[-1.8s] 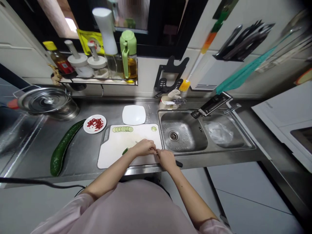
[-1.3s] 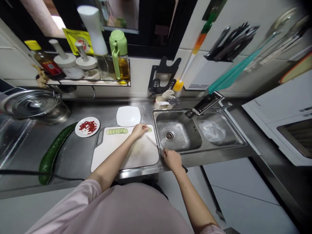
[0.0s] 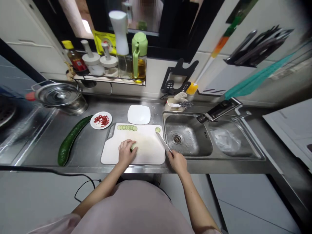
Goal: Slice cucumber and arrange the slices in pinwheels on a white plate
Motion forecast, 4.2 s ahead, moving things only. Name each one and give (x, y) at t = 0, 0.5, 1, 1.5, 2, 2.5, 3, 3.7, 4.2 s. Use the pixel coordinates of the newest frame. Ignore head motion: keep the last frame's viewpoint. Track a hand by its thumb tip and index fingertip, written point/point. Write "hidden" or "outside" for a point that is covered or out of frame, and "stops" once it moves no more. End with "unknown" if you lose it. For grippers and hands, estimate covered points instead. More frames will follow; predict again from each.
kitchen knife: (166, 146) (160, 144) (158, 144) (160, 143) (159, 142) (159, 146) stops
short dark green cucumber stub: (133, 147) (130, 149) (109, 131) stops
left hand: (136, 147)/(136, 142) (131, 151)/(133, 145) (113, 130)/(107, 126) (113, 130)/(107, 125) (135, 145)/(135, 141) (132, 133)/(131, 129) (133, 128)/(131, 123) (134, 128)/(135, 126) unknown
right hand: (169, 152)/(170, 154) (164, 151)/(165, 153) (160, 149)/(161, 149) (163, 149)/(164, 150) (161, 148)/(162, 147) (161, 151)/(162, 150) (162, 152)/(163, 150) (162, 152)/(163, 151) (160, 151)/(160, 153)

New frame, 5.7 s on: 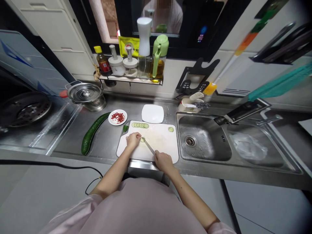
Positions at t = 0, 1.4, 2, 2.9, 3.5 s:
kitchen knife: (153, 151) (151, 150) (150, 149) (153, 152) (165, 154)
right hand: (156, 155)/(156, 155) (156, 155)/(154, 154) (156, 155)/(154, 153) (160, 158)/(157, 157) (167, 159)/(166, 158)

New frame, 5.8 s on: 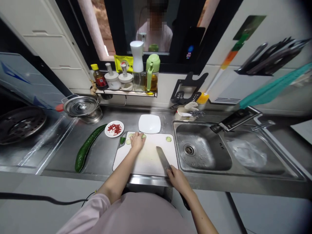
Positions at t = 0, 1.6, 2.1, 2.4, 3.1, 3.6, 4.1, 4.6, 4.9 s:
kitchen knife: (166, 165) (164, 162) (159, 160) (153, 163) (151, 162) (150, 161) (150, 161) (151, 162) (153, 163)
round cucumber slice: (144, 136) (144, 142) (142, 151) stops
left hand: (145, 137)/(144, 134) (143, 142)/(142, 141) (138, 148)/(140, 147) stops
right hand: (168, 169)/(167, 168) (166, 166)/(166, 166) (162, 165)/(162, 165) (157, 167)/(157, 167) (157, 169)/(155, 166) (156, 168)/(154, 165) (156, 167)/(154, 165) (157, 169)/(154, 166) (159, 171)/(157, 168)

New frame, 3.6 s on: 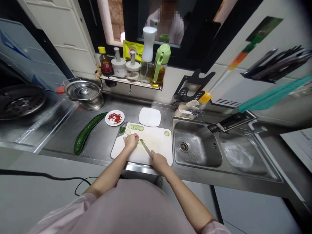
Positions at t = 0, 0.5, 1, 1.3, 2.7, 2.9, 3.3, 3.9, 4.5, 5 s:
kitchen knife: (148, 151) (148, 151) (149, 152) (150, 154) (161, 156) (160, 155) (160, 154) stops
round cucumber slice: (140, 142) (141, 141) (141, 142) (141, 141) (132, 136) (129, 134) stops
left hand: (137, 138)/(139, 138) (137, 138)/(139, 138) (137, 138)/(139, 138) (137, 138)/(139, 138) (128, 136)/(130, 135) (125, 134)/(126, 132) (124, 133)/(126, 131) (126, 133)/(127, 131) (141, 129)/(141, 125) (141, 129)/(141, 126)
right hand: (153, 158)/(151, 155) (153, 157)/(151, 155) (154, 159)/(152, 156) (156, 161)/(153, 158) (163, 158)/(162, 158) (162, 158)/(161, 157) (162, 157)/(161, 157) (161, 157)/(161, 157) (163, 158)/(163, 158) (164, 157)/(163, 158)

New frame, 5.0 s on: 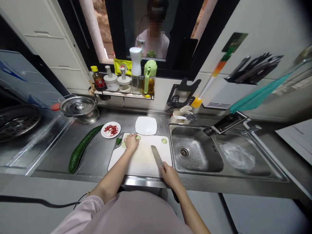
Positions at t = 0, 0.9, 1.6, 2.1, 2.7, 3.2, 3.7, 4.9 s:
kitchen knife: (159, 162) (157, 158) (150, 159) (149, 159) (149, 159) (147, 157) (146, 156) (149, 161)
round cucumber slice: (138, 138) hidden (140, 148) stops
right hand: (162, 167)/(162, 168) (160, 163)/(160, 164) (154, 164)/(154, 164) (154, 164)/(153, 164) (154, 165)/(152, 163) (153, 164)/(151, 162) (152, 163)/(150, 161) (155, 168)/(153, 166)

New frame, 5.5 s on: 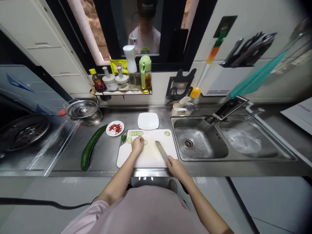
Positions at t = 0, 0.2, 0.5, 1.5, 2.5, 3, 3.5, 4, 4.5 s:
kitchen knife: (165, 156) (163, 154) (162, 154) (161, 155) (164, 155) (163, 155) (156, 155) stops
round cucumber slice: (145, 142) (142, 143) (132, 143) (129, 142) stops
round cucumber slice: (141, 133) (141, 133) (141, 133) (141, 133) (141, 133) (144, 139) (144, 146) stops
left hand: (142, 142)/(144, 141) (139, 143)/(140, 141) (129, 143)/(130, 141) (126, 142)/(127, 140) (140, 134)/(141, 131) (140, 138)/(141, 137) (140, 144)/(143, 142) stops
right hand: (168, 160)/(168, 161) (167, 160)/(167, 160) (165, 159)/(165, 161) (163, 160)/(164, 161) (167, 159)/(167, 161) (165, 160)/(166, 161) (160, 160)/(161, 161) stops

